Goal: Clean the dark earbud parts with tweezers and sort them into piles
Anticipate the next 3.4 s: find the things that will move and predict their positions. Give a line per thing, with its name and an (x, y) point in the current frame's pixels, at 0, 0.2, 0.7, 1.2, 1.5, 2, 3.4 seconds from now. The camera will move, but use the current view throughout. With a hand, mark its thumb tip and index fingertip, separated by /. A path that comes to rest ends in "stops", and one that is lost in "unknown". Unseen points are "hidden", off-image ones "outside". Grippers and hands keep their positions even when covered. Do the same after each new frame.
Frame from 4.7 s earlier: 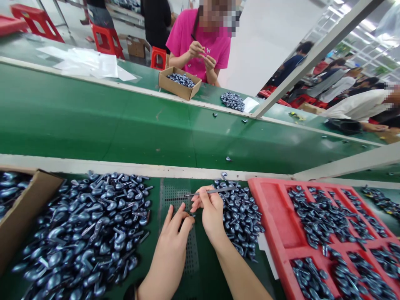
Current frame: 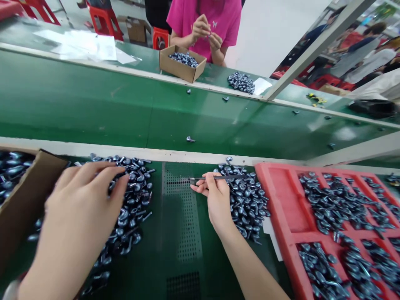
dark blue earbud shell: (190, 139) (190, 139) (186, 167) (181, 198) (180, 199) (180, 198) hidden
left hand: (121, 180)/(125, 166) (172, 150)/(177, 141) (187, 160)/(190, 163) (168, 218)/(184, 202) (173, 216)/(184, 201) (173, 214)/(184, 200) (173, 213)/(186, 195)

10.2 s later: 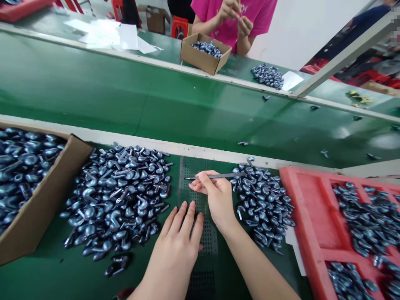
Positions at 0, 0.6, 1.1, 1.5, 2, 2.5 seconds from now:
dark blue earbud shell: (243, 143) (243, 143) (243, 143) (243, 143) (243, 143) (227, 137)
left hand: (192, 234)/(200, 215) (191, 234)/(200, 214) (192, 235)/(199, 214) (191, 235)/(199, 215) (186, 233)/(199, 214) (228, 137)/(225, 132)
right hand: (201, 172)/(197, 176) (204, 168)/(200, 172) (200, 169)/(198, 175) (199, 170)/(196, 174) (205, 169)/(205, 164) (209, 168)/(204, 168)

